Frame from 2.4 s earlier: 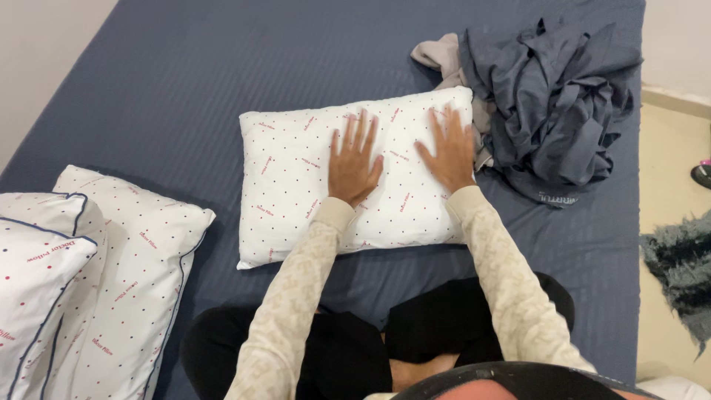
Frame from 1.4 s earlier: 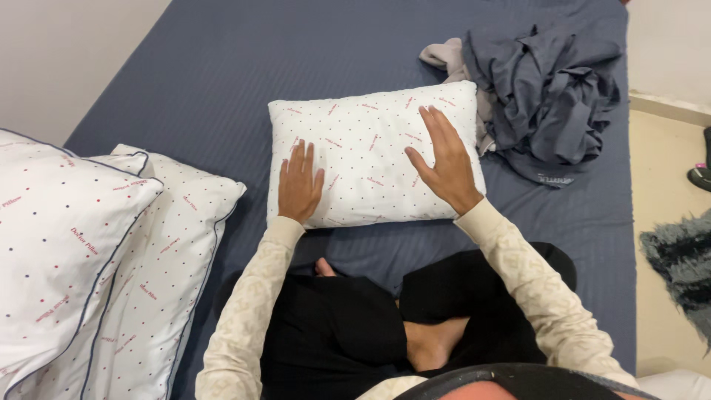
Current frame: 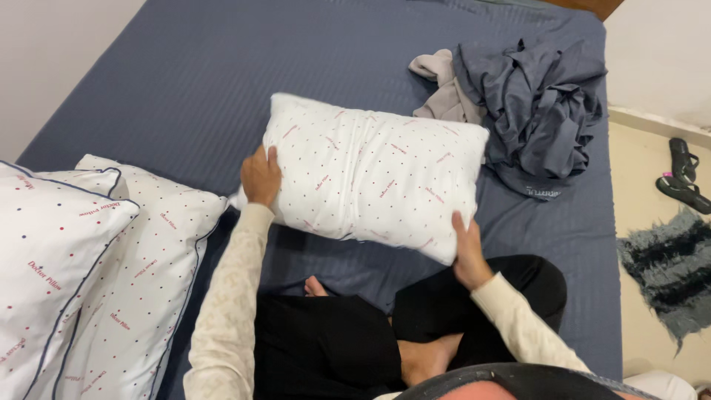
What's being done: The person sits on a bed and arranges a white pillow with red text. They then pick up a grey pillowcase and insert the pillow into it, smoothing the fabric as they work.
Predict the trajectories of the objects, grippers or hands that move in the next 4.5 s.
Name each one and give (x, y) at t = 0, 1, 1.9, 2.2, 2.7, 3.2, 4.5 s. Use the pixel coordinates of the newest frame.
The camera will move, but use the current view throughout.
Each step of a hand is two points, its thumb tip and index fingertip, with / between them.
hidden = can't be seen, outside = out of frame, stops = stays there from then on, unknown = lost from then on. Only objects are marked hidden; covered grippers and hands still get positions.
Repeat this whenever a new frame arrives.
white dotted pillow with red text: (364, 176) (356, 219) (358, 219) (365, 220) (384, 233) (389, 238) (388, 225)
left hand: (275, 149)/(270, 157) (321, 171)/(306, 146) (344, 253)/(314, 232) (332, 266)/(307, 243) (376, 260)/(367, 226) (344, 255)/(327, 226) (354, 144)/(337, 116)
right hand: (458, 219)/(448, 210) (368, 185)/(370, 153) (409, 245)/(413, 212) (439, 254)/(444, 243) (396, 277)/(395, 239) (429, 266)/(435, 224) (413, 135)/(420, 113)

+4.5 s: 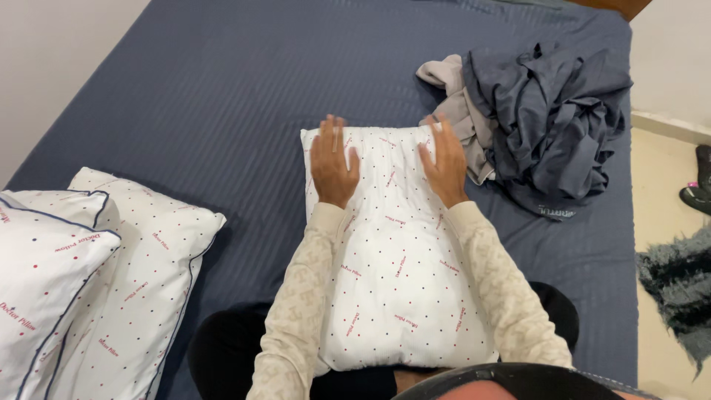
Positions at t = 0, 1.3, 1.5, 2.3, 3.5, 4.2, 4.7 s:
white dotted pillow with red text: (394, 247) (393, 280) (396, 268) (381, 314) stops
grey pillowcase: (467, 124) (467, 124) (464, 114) (355, 213) (339, 146) (326, 161) (319, 176)
crumpled dark blue linens: (550, 124) (550, 124) (550, 124) (508, 161) (520, 103) stops
left hand: (361, 157)/(343, 128) (327, 302)/(320, 308) (334, 310)/(327, 314) (357, 235)/(351, 210) (288, 162)/(288, 139) (249, 208)/(250, 211) (336, 229)/(326, 213)
right hand: (424, 149)/(432, 125) (493, 173)/(482, 157) (479, 157)/(477, 151) (451, 252)/(466, 194) (404, 117)/(397, 97) (399, 98)/(399, 91) (392, 203)/(388, 187)

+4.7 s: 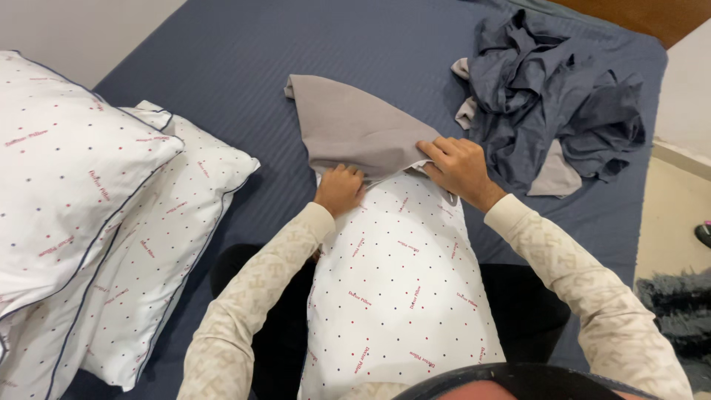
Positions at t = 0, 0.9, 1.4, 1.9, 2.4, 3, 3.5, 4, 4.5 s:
white dotted pillow with red text: (398, 283) (398, 283) (398, 283) (398, 283) (398, 283) (398, 257) (402, 261) stops
grey pillowcase: (361, 133) (366, 116) (393, 56) (368, 95) (367, 104) stops
left hand: (364, 190)/(358, 175) (326, 124)/(320, 108) (305, 45)/(305, 28) (314, 108)/(313, 100) (320, 152)/(316, 146) (319, 155)/(320, 144) (326, 163)/(324, 155) (326, 165)/(331, 153) (327, 173)/(335, 159)
right hand: (423, 164)/(421, 148) (457, 147)/(459, 142) (510, 78)/(517, 70) (459, 92)/(453, 87) (425, 151)/(432, 135) (335, 182)/(346, 162) (344, 170)/(343, 156) (342, 171)/(345, 163) (432, 143)/(434, 140)

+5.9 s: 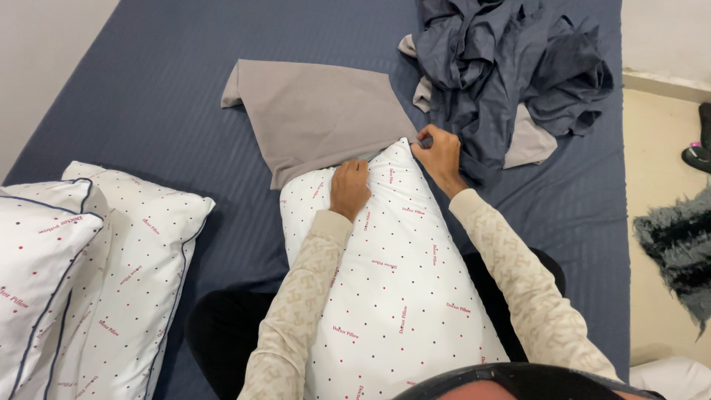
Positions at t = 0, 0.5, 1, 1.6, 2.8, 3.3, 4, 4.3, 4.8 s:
white dotted pillow with red text: (383, 276) (389, 280) (396, 284) (389, 281) (385, 289) (379, 284) (377, 277) (384, 285) (380, 285)
left hand: (363, 175)/(364, 171) (380, 182)/(385, 166) (389, 188)/(404, 170) (385, 179)/(385, 175) (350, 172)/(358, 153) (291, 199)/(283, 187) (291, 206)/(290, 185) (291, 202)/(291, 182) (301, 213)/(303, 185)
right hand: (415, 142)/(422, 137) (420, 147)/(421, 138) (427, 154)/(424, 147) (420, 142)/(419, 133) (418, 166)/(417, 162) (420, 164)/(414, 160) (291, 169)/(289, 171) (306, 177)/(295, 176) (296, 169)/(290, 169)

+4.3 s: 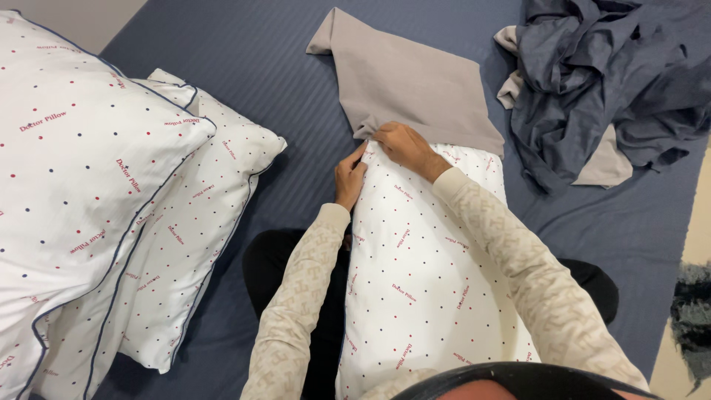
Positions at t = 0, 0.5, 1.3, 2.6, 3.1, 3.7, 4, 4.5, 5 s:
grey pillowcase: (413, 87) (408, 88) (409, 88) (430, 91) (422, 94) (427, 98) (421, 96) (412, 89) (411, 93)
left hand: (362, 164)/(365, 145) (369, 178)/(376, 151) (376, 150)/(378, 136) (437, 152)/(442, 150) (452, 171)/(453, 163) (445, 175)/(449, 161) (361, 162)/(353, 155) (375, 170)/(375, 152) (357, 163)/(362, 155)
right hand: (385, 144)/(374, 139) (379, 133)/(373, 131) (443, 142)/(436, 132) (498, 157)/(506, 152) (507, 161)/(507, 157) (471, 160)/(469, 156) (409, 145)/(403, 141) (369, 130)/(364, 126) (375, 148)/(370, 144)

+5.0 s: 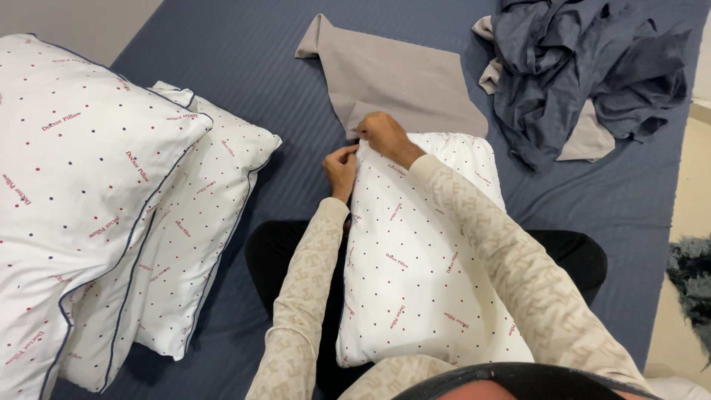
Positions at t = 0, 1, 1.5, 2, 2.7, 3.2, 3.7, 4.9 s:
white dotted pillow with red text: (428, 247) (429, 254) (429, 254) (431, 248) (434, 249) (426, 254) (428, 252) (381, 187)
grey pillowcase: (398, 82) (397, 96) (400, 92) (400, 86) (407, 87) (416, 88) (415, 86) (417, 44)
left hand: (351, 154)/(356, 145) (358, 165)/(361, 163) (389, 156)/(391, 155) (422, 151)/(425, 137) (487, 176)/(492, 166) (462, 164)/(467, 160) (410, 139)/(418, 131) (430, 128)/(435, 123)
right hand: (367, 137)/(362, 133) (400, 164)/(394, 160) (429, 155)/(428, 150) (482, 136)/(489, 130) (488, 136)/(487, 135) (484, 154)/(487, 146) (455, 144)/(455, 139) (492, 180)/(477, 186)

